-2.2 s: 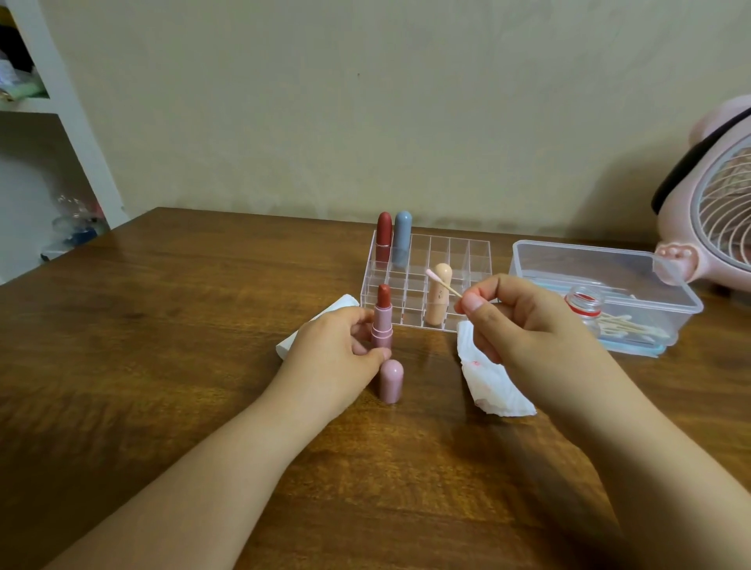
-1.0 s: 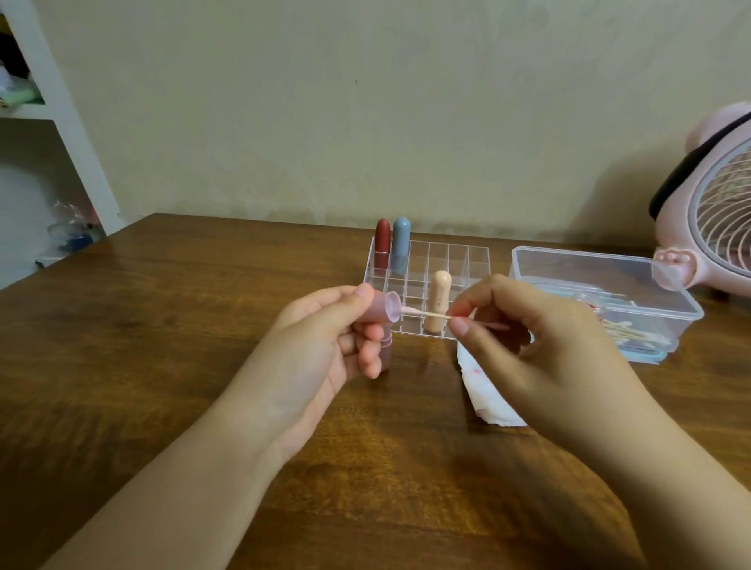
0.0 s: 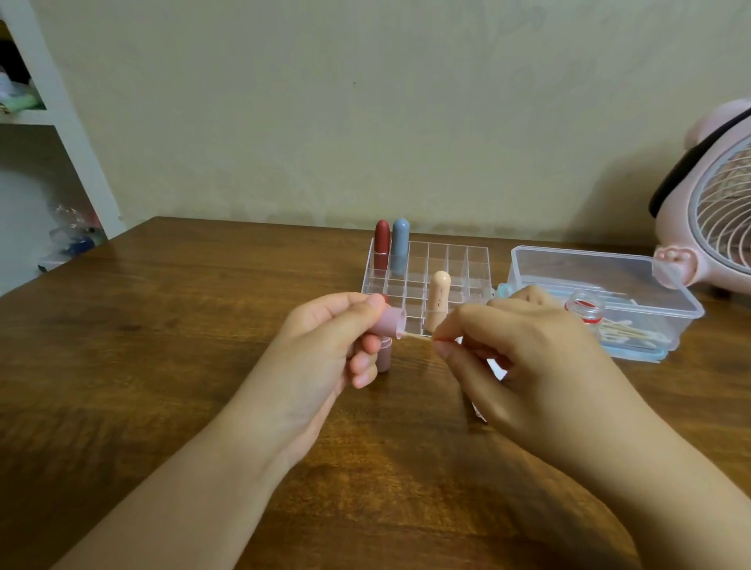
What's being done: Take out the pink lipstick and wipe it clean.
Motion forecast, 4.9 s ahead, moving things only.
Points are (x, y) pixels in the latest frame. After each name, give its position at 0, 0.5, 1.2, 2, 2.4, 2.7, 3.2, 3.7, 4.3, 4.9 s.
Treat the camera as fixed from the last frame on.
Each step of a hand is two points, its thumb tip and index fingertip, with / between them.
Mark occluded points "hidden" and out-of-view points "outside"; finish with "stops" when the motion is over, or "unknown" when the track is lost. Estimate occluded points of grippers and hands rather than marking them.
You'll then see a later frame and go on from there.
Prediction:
pink lipstick tube: (384, 348) (384, 348) (384, 348) (384, 348) (384, 348) (384, 348) (382, 325) (441, 331) (463, 333) (396, 298)
pink lipstick cap: (386, 320) (388, 325) (388, 309) (377, 309) (340, 338) (354, 362) hidden hidden hidden (353, 377)
pink-stained cotton swab: (439, 340) (444, 326) (452, 315) (432, 339) (435, 353) (421, 369) (425, 385) stops
left hand: (380, 301)/(407, 326) (384, 303)/(411, 331) (383, 311)/(417, 297) (392, 308)/(395, 289) (347, 335)/(350, 329) (358, 348)/(365, 324) (400, 337)/(385, 321) (450, 377)/(448, 376) (438, 321)/(485, 364) (408, 318)/(413, 299)
right hand: (445, 344)/(441, 352) (449, 334)/(446, 342) (454, 325)/(449, 334) (429, 341)/(430, 353) (434, 351)/(436, 363) (413, 371)/(423, 382) (412, 335)/(421, 315) (427, 312)/(414, 348) (471, 295)/(422, 314) (443, 308)/(422, 276)

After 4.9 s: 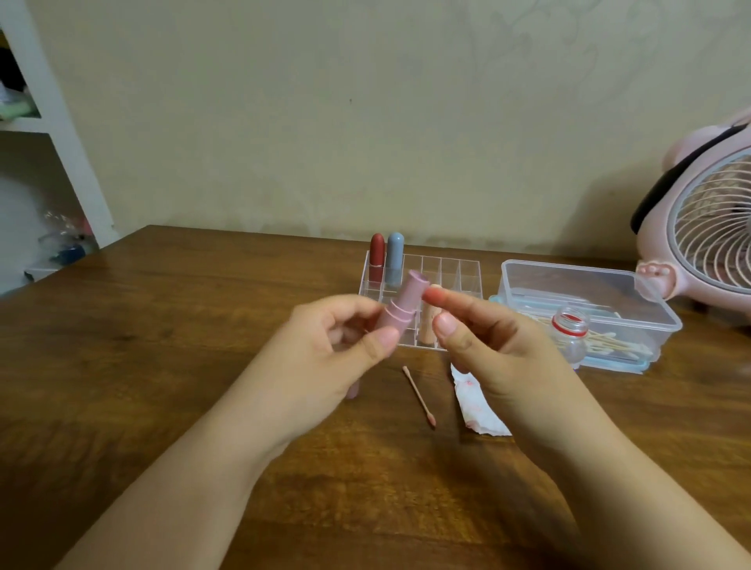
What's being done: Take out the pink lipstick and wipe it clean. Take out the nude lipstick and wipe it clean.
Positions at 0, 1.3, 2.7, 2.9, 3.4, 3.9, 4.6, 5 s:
pink lipstick tube: (397, 315) (376, 339) (409, 275) stops
pink lipstick cap: (352, 389) (421, 331) (413, 251) stops
nude lipstick tube: (428, 331) (428, 331) (428, 331) (428, 331) (434, 303) (417, 351) (393, 309) (388, 312)
nude lipstick cap: (431, 310) (431, 310) (431, 310) (431, 310) (444, 274) (445, 320) (446, 347) (434, 373)
left hand: (405, 332)/(410, 312) (395, 344)/(402, 325) (396, 292)/(398, 264) (394, 296)/(396, 269) (406, 296)/(406, 278) (439, 352)/(440, 342) (407, 326)/(402, 304) (399, 325)/(397, 317)
right hand: (439, 323)/(419, 292) (429, 331)/(434, 319) (412, 238)/(417, 232) (411, 232)/(422, 216) (437, 278)/(447, 276) (431, 324)/(432, 316) (436, 345)/(435, 347) (419, 373)/(423, 367)

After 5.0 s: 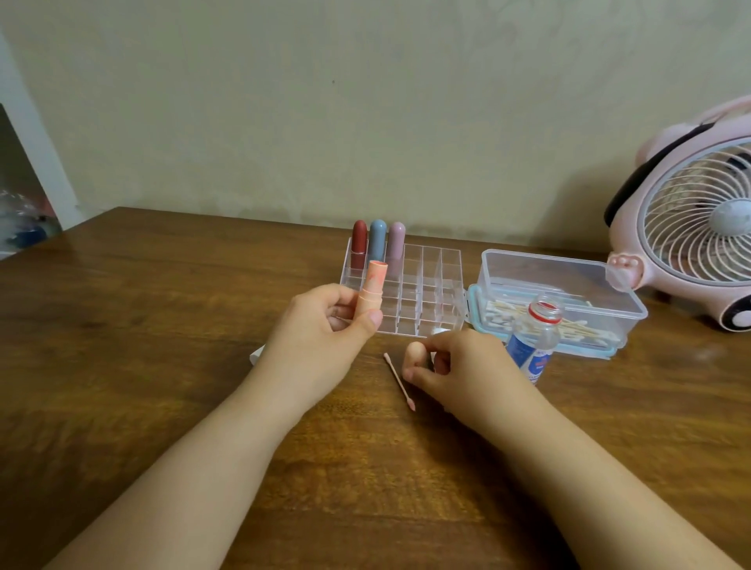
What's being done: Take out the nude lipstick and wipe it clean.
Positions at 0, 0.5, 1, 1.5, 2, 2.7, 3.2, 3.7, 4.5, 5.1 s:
nude lipstick tube: (370, 299) (408, 307) (431, 328) (446, 310) (428, 302) (418, 310) (400, 291) (417, 290) (445, 301) (457, 313)
nude lipstick cap: (414, 360) hidden hidden hidden (430, 361) stops
stained white tissue: (440, 334) (440, 334) (440, 334) (440, 334) (440, 334) (451, 348) (421, 343) (458, 298) (416, 288) (414, 297)
left hand: (380, 312)/(379, 304) (406, 319)/(432, 320) (459, 372)/(423, 348) (459, 346)/(440, 316) (438, 340)/(433, 313) (425, 332)/(429, 320) (407, 313)/(418, 311) (422, 311)/(416, 297) (456, 335)/(467, 338) (435, 311)/(472, 344)
right hand: (400, 359)/(403, 354) (429, 306)/(419, 282) (436, 304)/(406, 312) (453, 291)/(419, 300) (453, 293)/(447, 276) (439, 339)/(449, 346) (431, 322)/(439, 323) (489, 287)/(493, 290) (450, 288)/(432, 280) (465, 281)/(430, 308)

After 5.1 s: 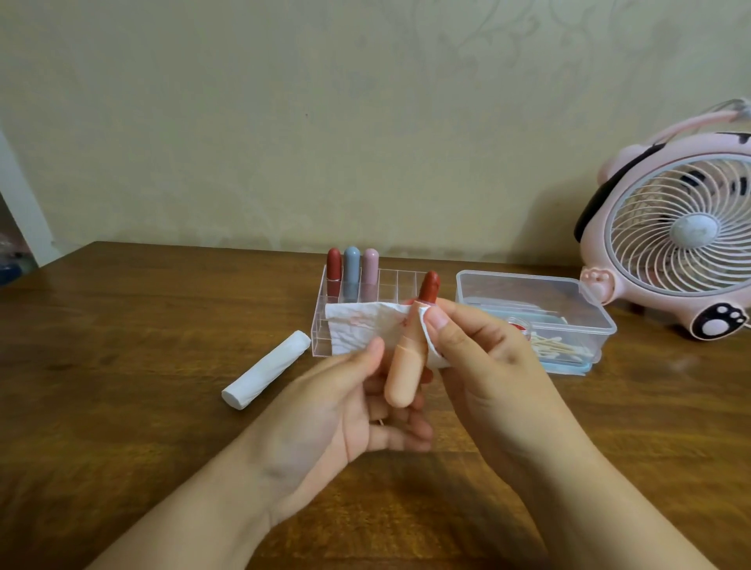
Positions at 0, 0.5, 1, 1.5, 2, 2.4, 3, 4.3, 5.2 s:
nude lipstick tube: (411, 347) (408, 335) (407, 333) (410, 329) (407, 325) (406, 324) (405, 322) (394, 318) (392, 320)
stained white tissue: (378, 328) (375, 319) (374, 317) (379, 314) (376, 311) (372, 315) (373, 308) (371, 310) (401, 341)
left hand: (394, 343)/(435, 373) (426, 372)/(411, 378) (422, 374)/(405, 360) (420, 367)/(408, 360) (407, 357)/(411, 352) (421, 350)/(417, 356) (420, 367)/(398, 341) (392, 355)/(387, 336) (401, 358)/(389, 346)
right hand: (422, 312)/(391, 339) (417, 312)/(383, 335) (415, 314)/(382, 330) (427, 316)/(389, 315) (424, 314)/(391, 318) (409, 316)/(385, 326) (413, 320)/(389, 319) (410, 327)/(393, 324) (399, 332)/(393, 332)

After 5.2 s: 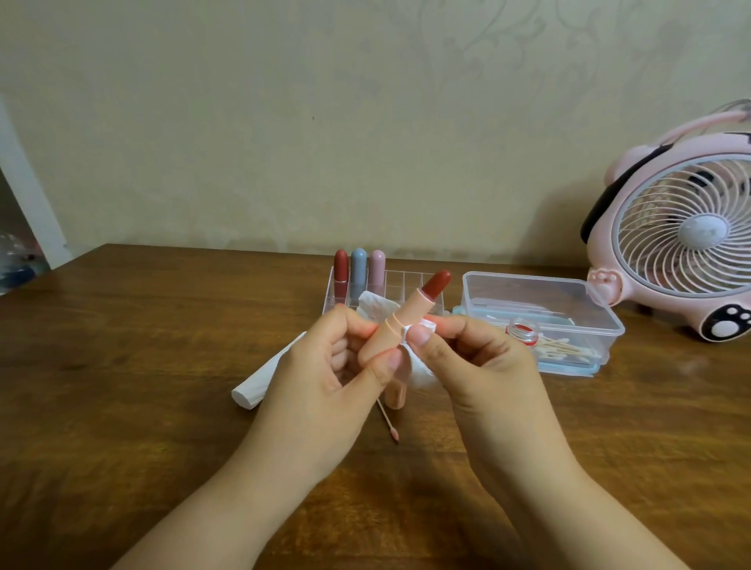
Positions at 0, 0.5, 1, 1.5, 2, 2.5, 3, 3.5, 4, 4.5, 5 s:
nude lipstick tube: (401, 321) (390, 319) (414, 329) (417, 337) (412, 330) (404, 333) (352, 319) (351, 348) (345, 360) (345, 362) (349, 326)
stained white tissue: (411, 341) (409, 350) (392, 313) (409, 330) (412, 333) (413, 357) (413, 349) (430, 380) (432, 388) stops
left hand: (411, 358)/(398, 347) (404, 348)/(407, 346) (408, 336)/(438, 360) (433, 368)/(425, 370) (430, 347)/(420, 385) (411, 365)/(401, 370) (373, 343)/(368, 326) (367, 373)/(361, 346) (361, 381)/(351, 358) (357, 386)/(335, 360) (404, 384)/(415, 353)
right hand: (408, 332)/(401, 332) (402, 342)/(396, 339) (438, 317)/(404, 309) (426, 317)/(393, 342) (421, 321)/(389, 345) (407, 330)/(391, 347) (427, 333)/(422, 331) (429, 372)/(434, 367) (428, 375)/(422, 368) stops

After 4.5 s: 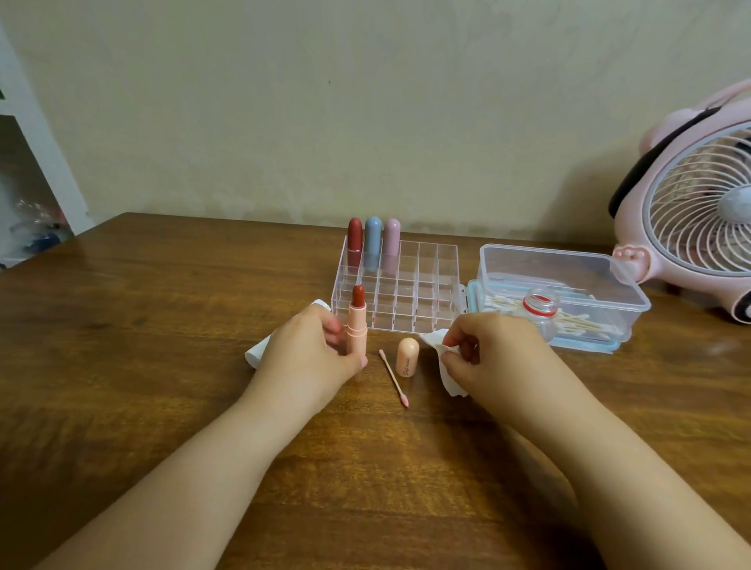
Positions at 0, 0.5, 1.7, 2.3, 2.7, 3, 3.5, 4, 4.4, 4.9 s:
nude lipstick tube: (357, 326) (361, 287) (361, 287) (361, 287) (361, 287) (361, 287) (361, 287) (361, 287) (361, 287) hidden
nude lipstick cap: (406, 357) (409, 353) (407, 310) (422, 310) (412, 320) (418, 321) (420, 314) (419, 325) (409, 331) (414, 320)
stained white tissue: (447, 362) (445, 362) (443, 346) (451, 356) (453, 336) (449, 345) (451, 333) stops
left hand: (368, 353)/(347, 326) (416, 352)/(428, 321) (399, 306)/(411, 293) (418, 313)/(429, 295) (405, 310)/(420, 310) (417, 326)/(427, 308) (417, 334)/(425, 298) (416, 312)/(426, 319) (413, 299)/(421, 321) (412, 302)/(416, 315)
right hand: (441, 343)/(433, 335) (439, 346)/(431, 333) (430, 314)/(424, 311) (435, 316)/(426, 341) (428, 326)/(419, 327) (440, 324)/(424, 327) (448, 320)/(429, 320) (434, 323)/(432, 333) (426, 327)/(425, 338) (430, 319)/(426, 323)

